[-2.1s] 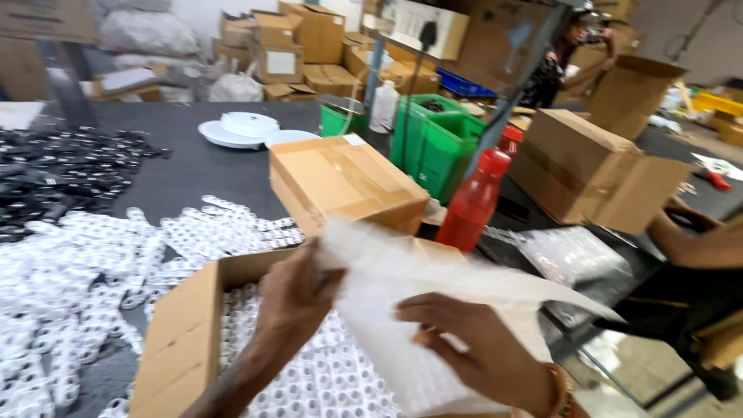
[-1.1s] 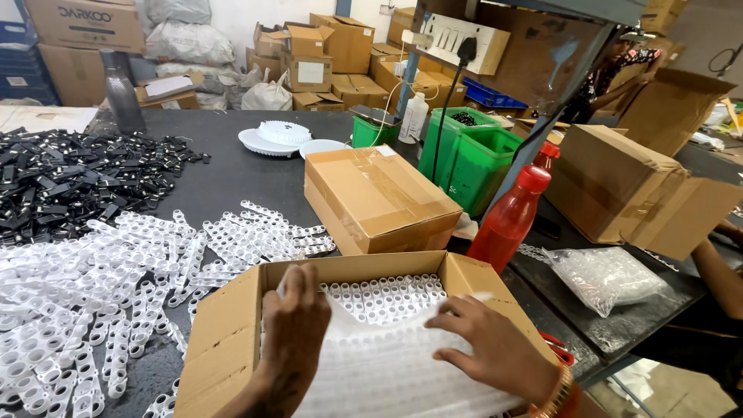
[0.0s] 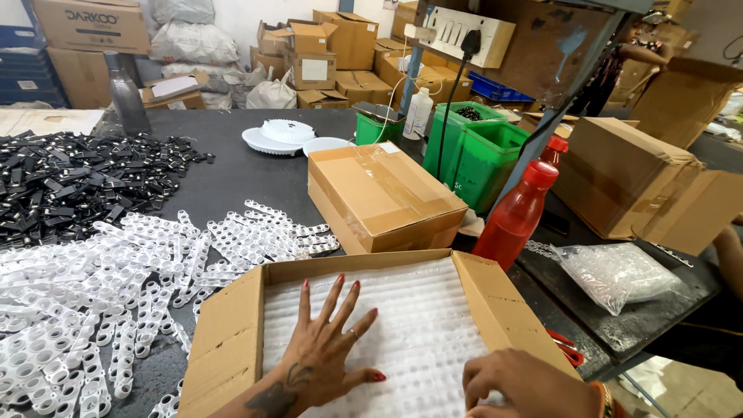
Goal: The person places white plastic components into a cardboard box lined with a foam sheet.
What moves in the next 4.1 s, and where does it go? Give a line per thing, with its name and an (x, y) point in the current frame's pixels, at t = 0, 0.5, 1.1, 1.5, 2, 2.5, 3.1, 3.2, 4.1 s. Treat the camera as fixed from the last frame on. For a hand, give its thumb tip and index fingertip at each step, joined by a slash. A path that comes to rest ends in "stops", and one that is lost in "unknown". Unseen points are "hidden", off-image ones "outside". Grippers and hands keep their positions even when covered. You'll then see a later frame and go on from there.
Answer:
white foam sheet: (383, 343) (372, 333) (384, 328) (363, 329) stops
bunch of white plastic lens strips: (265, 238) (265, 238) (265, 238) (265, 238) (265, 238) (251, 252) (236, 192) (240, 185) (473, 335)
left hand: (390, 378)/(382, 300) (377, 407)/(377, 314) (378, 382)/(383, 306) (220, 336)/(200, 305) (129, 335)/(118, 317) (164, 328)/(163, 309) (145, 340)/(145, 323) (140, 338)/(140, 324) (446, 349)/(431, 296)
right hand: outside/(479, 412) (426, 395)/(402, 302) (447, 350)/(421, 304) (373, 254)/(372, 228) (268, 271)/(279, 219) (242, 280)/(236, 231) (224, 197)/(229, 174) (228, 185)/(230, 164) (453, 338)/(435, 309)

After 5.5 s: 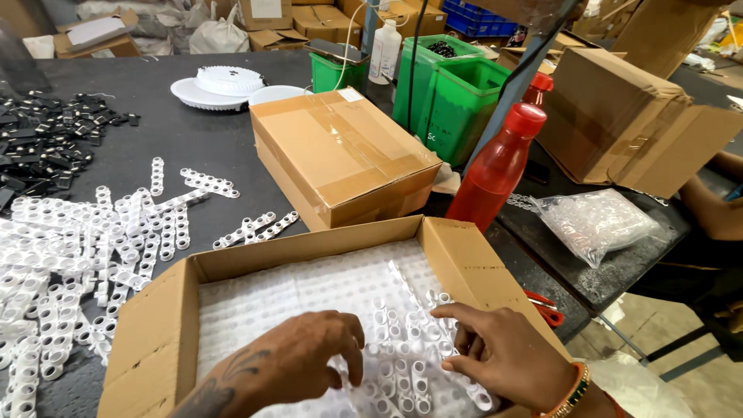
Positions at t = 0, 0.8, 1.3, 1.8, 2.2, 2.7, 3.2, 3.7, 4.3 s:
bunch of white plastic lens strips: (406, 366) (428, 365) (430, 360) (394, 376) stops
white plastic lens strip: hidden (488, 294) (475, 318) (454, 337) stops
left hand: (335, 388)/(355, 386) (430, 370)/(437, 318) (403, 388)/(419, 392) (380, 334)/(390, 329) (421, 279)/(396, 264) (408, 269)/(394, 266) (409, 277)/(398, 281) (411, 284)/(401, 285) (429, 331)/(422, 314)
right hand: (443, 366)/(431, 315) (488, 322)/(480, 271) (478, 346)/(473, 286) (455, 385)/(463, 363) (464, 354)/(464, 341) (462, 361)/(461, 344) (437, 370)/(455, 351) (450, 359)/(461, 344) (456, 354)/(457, 334)

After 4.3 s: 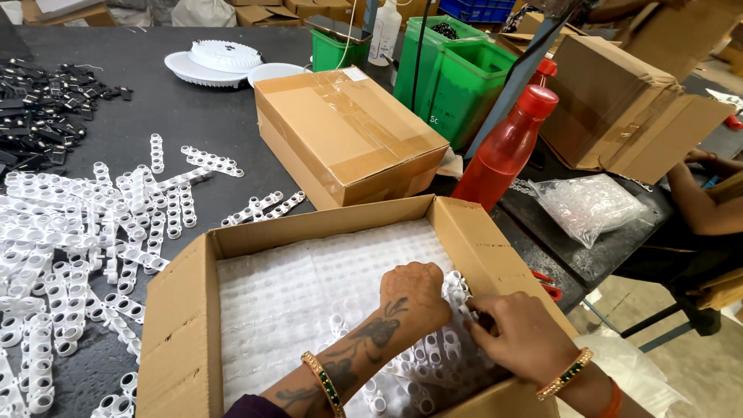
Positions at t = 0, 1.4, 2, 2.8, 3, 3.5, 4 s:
bunch of white plastic lens strips: (412, 354) (412, 354) (412, 354) (412, 354) (414, 350) (416, 341) (426, 341)
left hand: (438, 306)/(431, 290) (436, 315)/(435, 293) (434, 300)/(437, 294) (423, 336)/(421, 307) (394, 343)/(396, 323) (414, 314)/(411, 285) (425, 298)/(428, 279)
right hand: (467, 325)/(466, 307) (471, 314)/(467, 295) (479, 313)/(481, 302) (467, 359)/(463, 348) (465, 359)/(459, 353) (443, 294)/(430, 276) (475, 286)/(462, 278)

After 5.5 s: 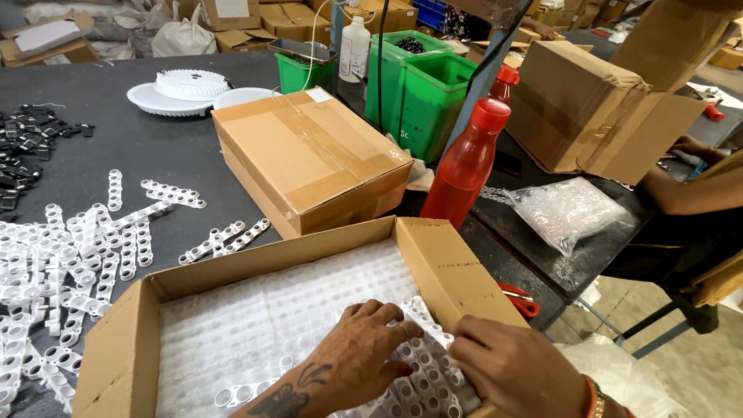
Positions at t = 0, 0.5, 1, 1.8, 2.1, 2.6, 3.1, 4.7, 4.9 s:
bunch of white plastic lens strips: (395, 383) (399, 367) stops
white plastic lens strip: (432, 327) (473, 289) (491, 287) (473, 297) (449, 313) (461, 308) (445, 314) hidden hidden
left hand: (411, 377)/(423, 337) (411, 311)/(419, 297) (424, 307)/(415, 295) (423, 319)/(420, 307) (421, 322)/(415, 305) (430, 365)/(436, 313) (424, 370)/(436, 332) (364, 364)/(370, 336) (316, 357)/(326, 327)
right hand: (457, 368)/(459, 354) (520, 327)/(523, 315) (543, 323)/(549, 314) (516, 329)/(518, 320) (498, 363)/(493, 345) (479, 361)/(477, 343) (472, 370)/(470, 363) (445, 320)/(438, 314) (460, 319)/(448, 306)

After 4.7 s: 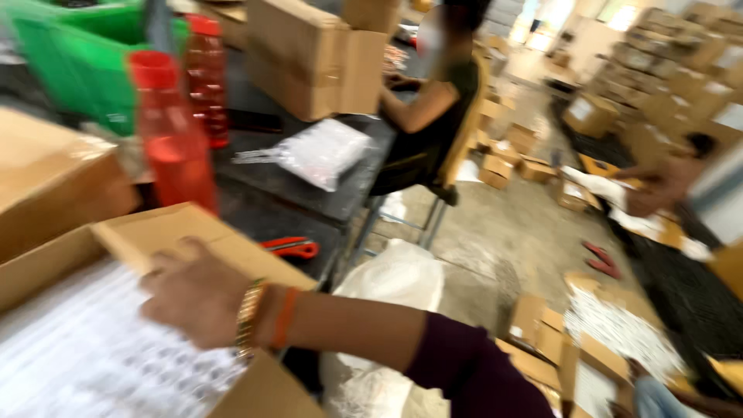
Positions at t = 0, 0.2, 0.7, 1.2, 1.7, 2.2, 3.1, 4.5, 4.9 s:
white plastic lens strip: hidden hidden (171, 371) (171, 371) (175, 355) (169, 350) (165, 343) (207, 298) (196, 301)
left hand: outside/(128, 385) outside outside outside (115, 381)/(108, 372) (106, 379)/(100, 360) (144, 349)/(148, 347) (145, 328)/(140, 326) (163, 353)/(138, 343)
right hand: (182, 324)/(171, 322) (185, 317)/(164, 311) outside/(38, 405) (137, 330)/(122, 324) (202, 347)/(200, 345) (193, 346)/(194, 331) (167, 305)/(141, 297) (236, 261)/(214, 232) (227, 262)/(203, 232)

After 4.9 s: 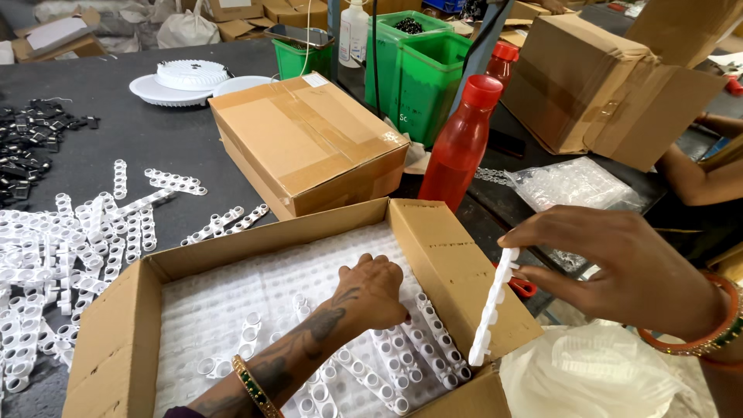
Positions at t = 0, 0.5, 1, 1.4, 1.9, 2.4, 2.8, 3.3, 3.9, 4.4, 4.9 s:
bunch of white plastic lens strips: (366, 362) (366, 362) (366, 362) (366, 362) (358, 361) (359, 359) (361, 348) (364, 353) (363, 356) (347, 364) (339, 372)
white plastic lens strip: (493, 307) (494, 310) (492, 313) (435, 290) (427, 331) (431, 344) (433, 345) (436, 354) stops
left hand: (405, 317)/(390, 298) (392, 312)/(404, 311) (396, 294)/(407, 302) (388, 312)/(385, 301) (396, 365)/(396, 341) (411, 385)/(406, 363) (375, 361)/(385, 316) (356, 333)/(354, 294) (368, 337)/(367, 319) (308, 313)/(306, 304) (312, 347)/(296, 301)
right hand: (521, 281)/(507, 242) (526, 283)/(511, 247) (519, 290)/(503, 250) (456, 289)/(448, 272) (409, 289)/(398, 281) (408, 301)/(397, 296) (423, 344)/(397, 301) (412, 330)/(385, 292) (392, 326)/(378, 302) (368, 334)/(365, 316) (336, 362)/(333, 332)

